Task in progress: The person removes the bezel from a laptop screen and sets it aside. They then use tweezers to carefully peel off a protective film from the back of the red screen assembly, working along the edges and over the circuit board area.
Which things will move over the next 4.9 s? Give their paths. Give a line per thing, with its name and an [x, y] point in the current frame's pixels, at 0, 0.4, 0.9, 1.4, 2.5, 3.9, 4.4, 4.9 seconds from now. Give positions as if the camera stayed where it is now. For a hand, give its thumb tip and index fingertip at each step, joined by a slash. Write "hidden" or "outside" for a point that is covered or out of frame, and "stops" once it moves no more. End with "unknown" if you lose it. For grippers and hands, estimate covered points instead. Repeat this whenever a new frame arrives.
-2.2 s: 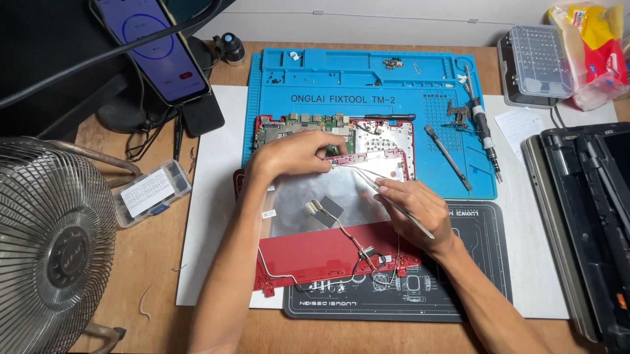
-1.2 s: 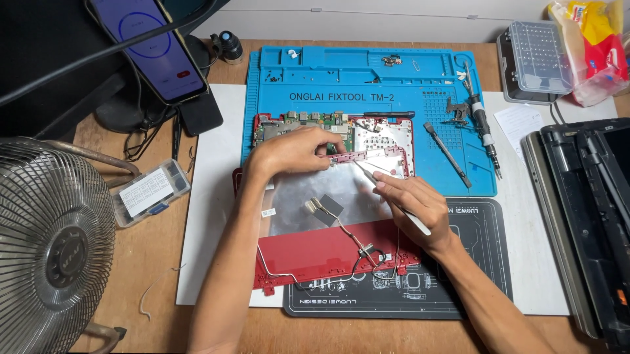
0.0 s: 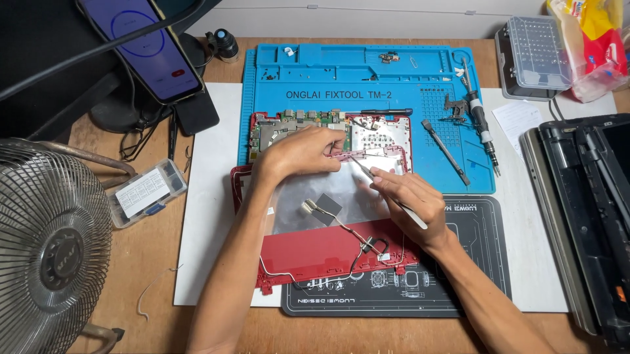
metal tweezers: [390, 195] [391, 192] [392, 193] [395, 192] [390, 191] [398, 181] [402, 184] [421, 184]
left hand: [334, 162]/[331, 158] [338, 161]/[332, 159] [340, 159]/[344, 162] [344, 155]/[343, 160] [341, 155]/[342, 160] [328, 193]/[343, 167] stops
right hand: [376, 182]/[368, 183] [379, 181]/[366, 180] [376, 181]/[371, 183] [377, 181]/[376, 181] [373, 182]/[367, 183] [381, 174]/[384, 172] [385, 175]/[387, 173] [398, 171]/[401, 168]

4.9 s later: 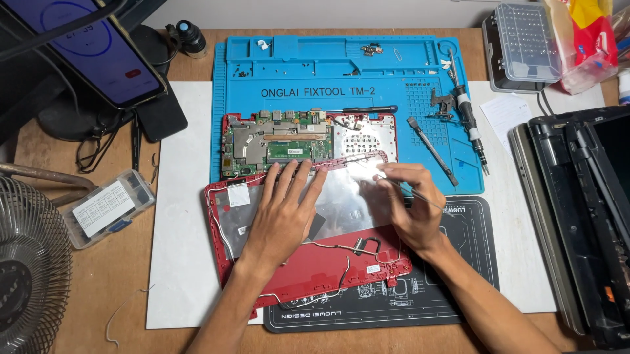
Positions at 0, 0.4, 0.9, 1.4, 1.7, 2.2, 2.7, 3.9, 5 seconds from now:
metal tweezers: [407, 189] [416, 172] [409, 172] [397, 180] [398, 181] [396, 183] [397, 181] [389, 182] [392, 180]
left hand: [310, 202]/[325, 173] [309, 202]/[324, 174] [331, 196]/[327, 173] [336, 193]/[331, 169] [337, 195]/[332, 169] [337, 200]/[339, 172] stops
right hand: [382, 175]/[385, 173] [394, 163]/[400, 159] [393, 167]/[394, 163] [381, 175]/[380, 171] [380, 176]/[378, 172] [379, 179]/[378, 176] [381, 178]/[380, 175] [376, 177]/[373, 177] [376, 177]/[377, 176]

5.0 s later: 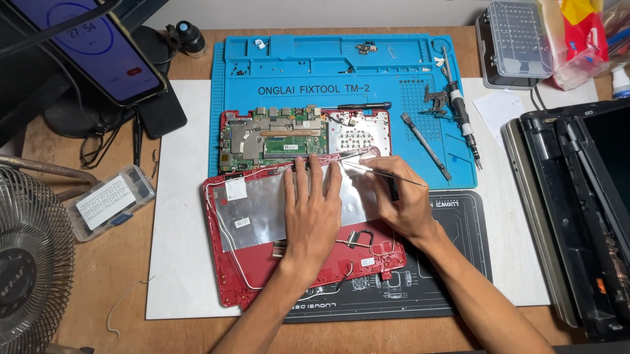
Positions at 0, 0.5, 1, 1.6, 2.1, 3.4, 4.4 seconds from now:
red laptop screen cover: [302, 223] [302, 224] [302, 224] [302, 223] [305, 225] [295, 152] [266, 181]
metal tweezers: [383, 173] [383, 174] [384, 175] [432, 122] [396, 131] outside [278, 15]
left hand: [331, 195]/[335, 167] [331, 196]/[335, 168] [331, 195]/[336, 167] [329, 198]/[334, 166] [331, 194]/[333, 163] [207, 111]/[222, 108] [215, 125]/[233, 118]
right hand: [368, 170]/[368, 169] [370, 168]/[370, 168] [370, 167]/[364, 169] [422, 141]/[408, 157] [378, 158]/[393, 164] [328, 21]/outside [310, 69]/[286, 40]

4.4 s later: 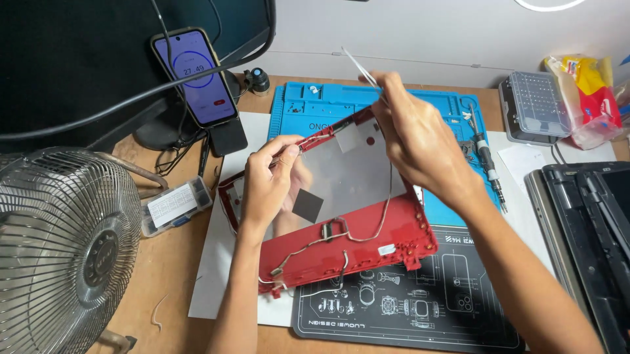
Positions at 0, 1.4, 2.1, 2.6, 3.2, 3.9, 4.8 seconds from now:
red laptop screen cover: [330, 195] [311, 242] stops
metal tweezers: [364, 72] [413, 163] [431, 204] [420, 205] [418, 205] [421, 208] [423, 212]
left hand: [293, 147]/[304, 144] [368, 188]/[368, 191] [366, 188]/[365, 191] [368, 189]/[366, 191] [368, 189]/[365, 191] [365, 184]/[366, 191] [360, 190]/[366, 192]
right hand: [382, 110]/[367, 89] [422, 185]/[410, 179] [414, 197]/[417, 196] [410, 201]/[411, 199] [408, 200]/[408, 201] stops

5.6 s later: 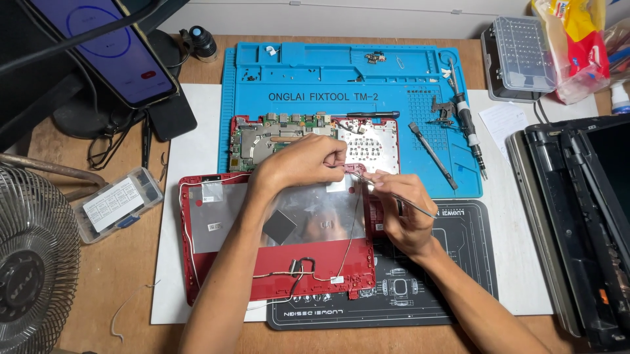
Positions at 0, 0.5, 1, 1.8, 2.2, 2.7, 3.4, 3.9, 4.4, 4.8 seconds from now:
left hand: [342, 172]/[332, 171] [345, 168]/[342, 169] [345, 168]/[342, 168] [344, 162]/[345, 165] [345, 163]/[343, 166] [346, 162]/[343, 164] [345, 162]/[342, 164] [344, 161]/[343, 163] [347, 162]/[340, 167] [348, 161]/[338, 168]
right hand: [377, 186]/[376, 189] [376, 188]/[374, 191] [381, 184]/[380, 184] [385, 181]/[387, 181] stops

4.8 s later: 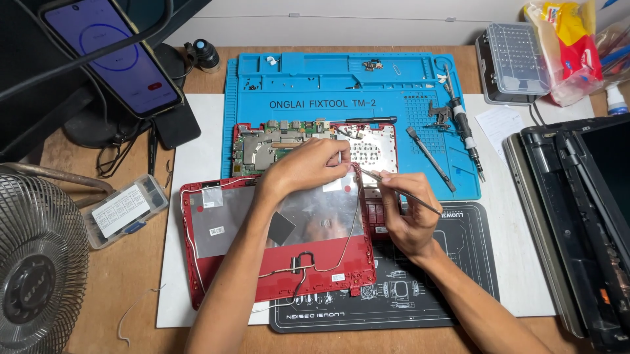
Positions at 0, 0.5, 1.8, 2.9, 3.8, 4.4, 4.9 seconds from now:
red laptop screen cover: [278, 235] [277, 236] [276, 235] [277, 236] [279, 236] [288, 235] [318, 237]
metal tweezers: [400, 192] [400, 195] [397, 202] [399, 198] [402, 206] [456, 200] hidden
left hand: [347, 165]/[337, 172] [351, 165]/[337, 171] [353, 164]/[340, 171] [351, 162]/[340, 172] [346, 167]/[342, 171] [335, 155]/[336, 157] [293, 140]/[297, 137]
right hand: [383, 181]/[384, 182] [383, 184]/[385, 186] [380, 189]/[380, 193] [382, 186]/[382, 190] [384, 190]/[388, 197] [456, 195]/[431, 195] unknown

